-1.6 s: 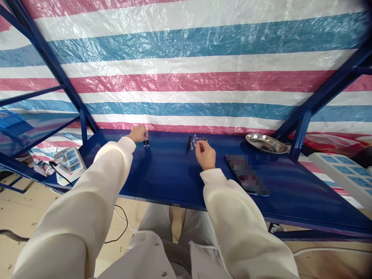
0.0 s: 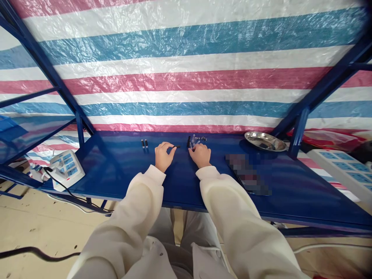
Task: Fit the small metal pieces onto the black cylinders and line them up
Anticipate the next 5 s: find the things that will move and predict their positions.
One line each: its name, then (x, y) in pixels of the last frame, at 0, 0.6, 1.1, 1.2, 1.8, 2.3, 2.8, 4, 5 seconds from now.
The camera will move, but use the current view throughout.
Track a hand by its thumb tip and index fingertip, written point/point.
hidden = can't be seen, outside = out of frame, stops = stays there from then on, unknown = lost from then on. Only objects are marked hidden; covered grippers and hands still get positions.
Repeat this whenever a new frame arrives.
black cylinder: (174, 147) (175, 147) (170, 145) (171, 145) (171, 145) (178, 149) (177, 148) (159, 139) (150, 143)
small silvery tube: hidden (194, 143) (180, 145) (180, 144) (180, 146) hidden hidden hidden hidden
left hand: (175, 147)/(175, 148) (175, 147)/(174, 149) (167, 144)/(168, 144) (167, 144)/(167, 144) (169, 143)/(168, 144) (176, 148)/(175, 148) (174, 147)/(174, 147) (158, 135)/(158, 137) (147, 139)/(148, 140)
right hand: (191, 148)/(193, 150) (194, 147)/(194, 148) (185, 147)/(184, 148) (185, 148)/(184, 149) (185, 149)/(183, 149) (184, 149)/(182, 150) (184, 150)/(183, 150) (182, 151)/(180, 149) (183, 151)/(180, 149)

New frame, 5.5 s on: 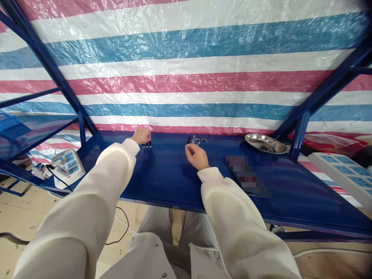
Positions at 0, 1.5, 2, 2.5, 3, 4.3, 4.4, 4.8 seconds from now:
black cylinder: hidden (189, 141) (188, 142) (177, 151) (177, 152) (177, 149) stops
small silvery tube: hidden hidden hidden (196, 148) (199, 149) (185, 147) (186, 147) (188, 146)
left hand: (149, 140)/(149, 140) (188, 151)/(190, 144) (186, 148)/(186, 148) (177, 152)/(175, 152) (176, 153)/(175, 153) (176, 148)/(174, 149) (177, 148)/(174, 149) (180, 151)/(177, 151)
right hand: (187, 148)/(184, 148) (199, 150)/(197, 145) (198, 148)/(197, 146) (198, 150)/(197, 149) (201, 152)/(202, 150) (190, 142)/(190, 146) stops

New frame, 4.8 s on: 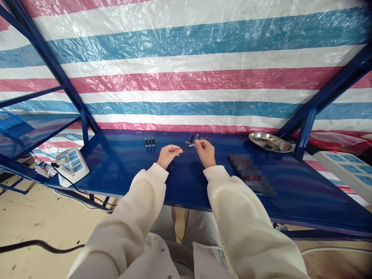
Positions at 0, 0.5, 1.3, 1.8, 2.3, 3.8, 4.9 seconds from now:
black cylinder: (183, 149) (185, 150) (182, 149) (182, 149) (179, 144) (156, 142) (156, 142)
left hand: (184, 150)/(180, 150) (185, 153)/(182, 150) (182, 151)/(181, 151) (181, 150)/(180, 149) (178, 142)/(178, 144) (155, 138)/(156, 139) (187, 147)/(192, 136)
right hand: (196, 140)/(195, 144) (191, 143)/(190, 146) (190, 152)/(186, 139) (189, 153)/(184, 140) (186, 154)/(182, 142) (188, 152)/(183, 145) (195, 151)/(191, 146)

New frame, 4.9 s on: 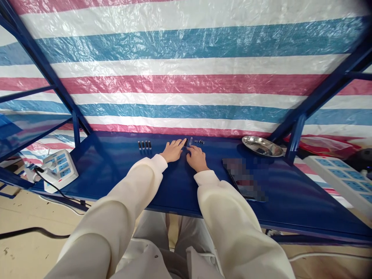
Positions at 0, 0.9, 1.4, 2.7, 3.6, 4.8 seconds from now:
black cylinder: (187, 143) (180, 143) (172, 152) (169, 148) (175, 151) (177, 150)
left hand: (181, 150)/(187, 139) (179, 145)/(180, 144) (172, 153)/(171, 153) (167, 149)/(164, 149) (173, 152)/(171, 151) (174, 152)/(173, 151)

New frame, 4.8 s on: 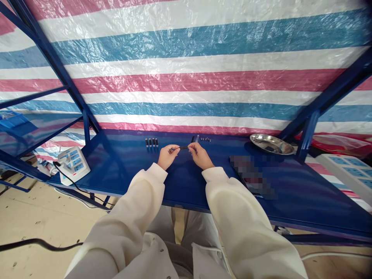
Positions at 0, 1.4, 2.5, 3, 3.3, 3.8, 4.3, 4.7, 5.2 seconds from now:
black cylinder: (183, 147) (163, 140) stops
black cylinder: (193, 139) (193, 139) (193, 139) (193, 139) (193, 139) (193, 139) (189, 139) (181, 147) (180, 147)
left hand: (180, 149)/(180, 148) (163, 137)/(161, 139) (159, 138)/(159, 139) (161, 138)/(162, 137) (179, 136)/(182, 133) (191, 144)/(194, 133) (188, 140)/(189, 139) (182, 147)/(182, 145) (181, 147)/(180, 146)
right hand: (190, 148)/(188, 148) (187, 151)/(185, 149) (187, 152)/(185, 149) (188, 151)/(185, 149) (192, 150)/(189, 147) (198, 150)/(197, 144) (196, 151)/(195, 143) (194, 148)/(194, 142) (191, 146)/(193, 141)

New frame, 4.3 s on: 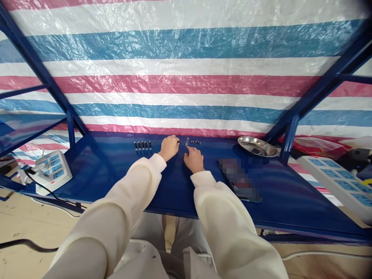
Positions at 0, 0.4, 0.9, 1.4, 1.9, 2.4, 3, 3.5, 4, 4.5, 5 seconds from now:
black cylinder: (179, 143) (170, 150) (169, 151) (171, 149) (172, 149) (172, 148) (175, 151) (175, 150) (162, 142) (155, 145) (155, 146)
small silvery tube: (187, 142) (187, 142) (188, 141) (190, 138) (179, 146) (180, 147) hidden hidden hidden hidden hidden
left hand: (178, 143)/(180, 143) (172, 151)/(172, 149) (171, 151)/(170, 150) (171, 150)/(170, 149) (170, 149)/(169, 149) (171, 149)/(170, 150) (174, 152)/(173, 152) (174, 152)/(173, 150) (163, 139)/(162, 141) (156, 140)/(155, 143) (155, 141)/(155, 143)
right hand: (186, 154)/(185, 146) (184, 151)/(184, 145) (182, 149)/(184, 144) (185, 143)/(185, 139) (187, 142)/(186, 145) (186, 142)/(185, 146) (178, 146)/(179, 149) (180, 146)/(179, 149) (177, 147)/(177, 148) stops

